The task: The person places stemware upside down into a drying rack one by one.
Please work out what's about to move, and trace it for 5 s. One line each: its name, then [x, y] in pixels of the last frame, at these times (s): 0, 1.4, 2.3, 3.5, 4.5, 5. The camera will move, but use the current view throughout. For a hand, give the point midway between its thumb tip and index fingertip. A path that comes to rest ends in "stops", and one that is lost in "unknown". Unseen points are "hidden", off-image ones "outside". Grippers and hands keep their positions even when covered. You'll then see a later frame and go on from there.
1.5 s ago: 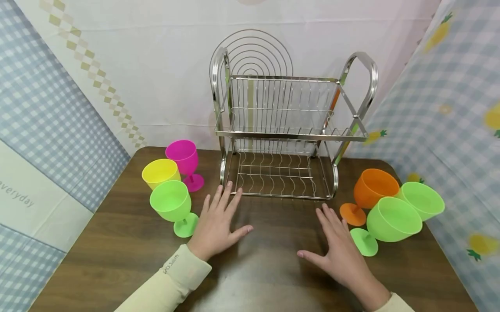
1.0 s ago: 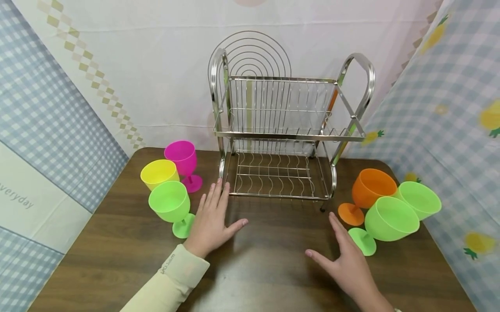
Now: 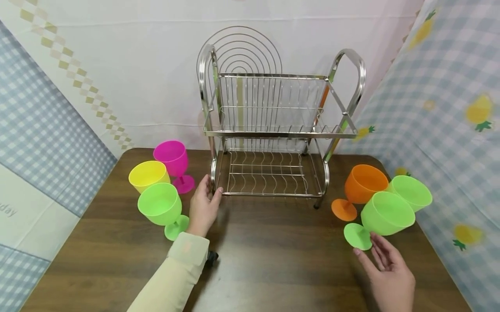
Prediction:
green plastic goblet: [381, 219] [379, 220] [337, 223] [297, 226] [301, 219] [309, 218]
left hand: [216, 181] [219, 180] [224, 191] [285, 221] [287, 219] [292, 222]
right hand: [364, 240] [383, 221] [341, 225] [298, 232] [314, 219] [315, 218]

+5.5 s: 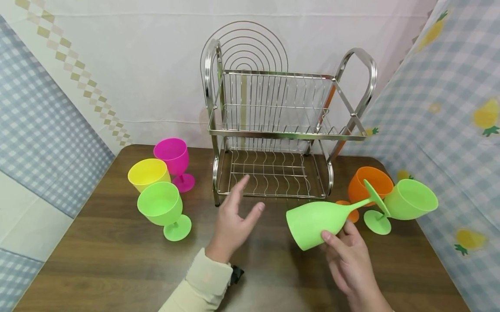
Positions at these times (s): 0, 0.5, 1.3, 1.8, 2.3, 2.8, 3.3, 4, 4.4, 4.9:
green plastic goblet: [325, 220] [333, 219] [374, 165] [378, 118] [344, 85] [331, 95] [327, 102] stops
left hand: [258, 189] [212, 175] [220, 182] stops
right hand: [327, 219] [338, 216] [374, 166] [380, 114] [346, 80] [334, 88] [332, 96] [338, 92] [361, 113] [392, 183]

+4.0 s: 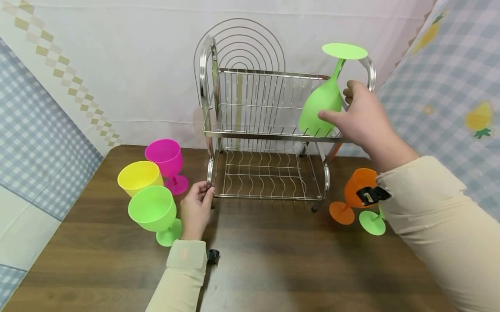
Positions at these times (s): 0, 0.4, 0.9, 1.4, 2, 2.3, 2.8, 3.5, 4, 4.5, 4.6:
orange plastic goblet: [359, 192] [359, 192] [359, 192] [359, 192] [360, 190] [360, 191] [357, 194] [332, 203] [303, 212] [293, 213] [292, 214]
left hand: [214, 185] [213, 186] [214, 186] [214, 187] [214, 186] [214, 186] [212, 182] [232, 182] [276, 207] [281, 215] [281, 214]
right hand: [337, 93] [361, 115] [389, 186] [377, 195] [364, 188] [365, 190] [359, 191] [326, 206] [299, 217] [286, 218] [285, 217]

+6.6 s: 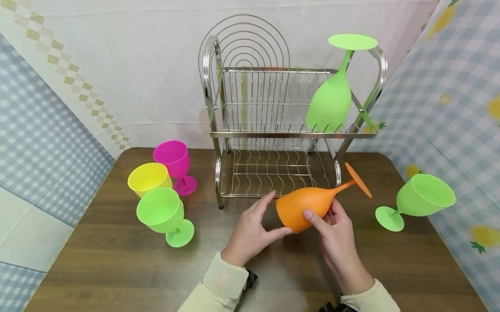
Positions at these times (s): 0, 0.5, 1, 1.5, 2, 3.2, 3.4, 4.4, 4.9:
orange plastic goblet: [311, 205] [311, 189] [307, 178] [307, 171] stops
green plastic goblet: [417, 199] [417, 199] [417, 199] [417, 199] [417, 199] [417, 199] [417, 199] [419, 198] [399, 210]
left hand: [284, 209] [242, 183] [219, 181] [222, 185] [222, 185] [220, 183] stops
right hand: [311, 201] [313, 183] [309, 172] [308, 165] [312, 168] [375, 194] [403, 204] [426, 193] [398, 203]

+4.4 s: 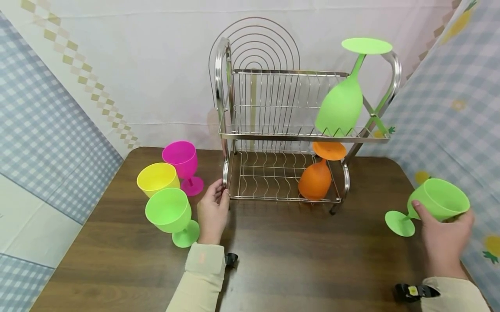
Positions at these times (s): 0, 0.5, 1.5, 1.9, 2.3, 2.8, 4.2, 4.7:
green plastic goblet: [430, 205] [409, 216] [330, 218] [317, 219] [316, 211] [320, 212] [356, 151] [337, 88]
left hand: [228, 185] [225, 183] [297, 211] [303, 219] [296, 213] [296, 214] [229, 181] [228, 186]
right hand: [437, 199] [408, 209] [323, 222] [310, 222] [323, 221] [331, 209] [352, 153] [332, 91]

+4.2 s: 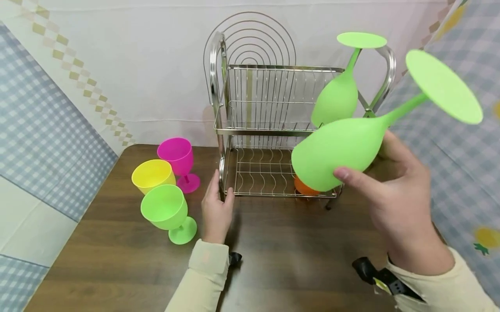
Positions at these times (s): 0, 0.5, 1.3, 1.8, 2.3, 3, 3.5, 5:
green plastic goblet: [352, 146] [333, 83] [296, 91] [297, 96] stops
right hand: [348, 148] [327, 86] [297, 84] [301, 86] [303, 89] [324, 109] [293, 157] [170, 204]

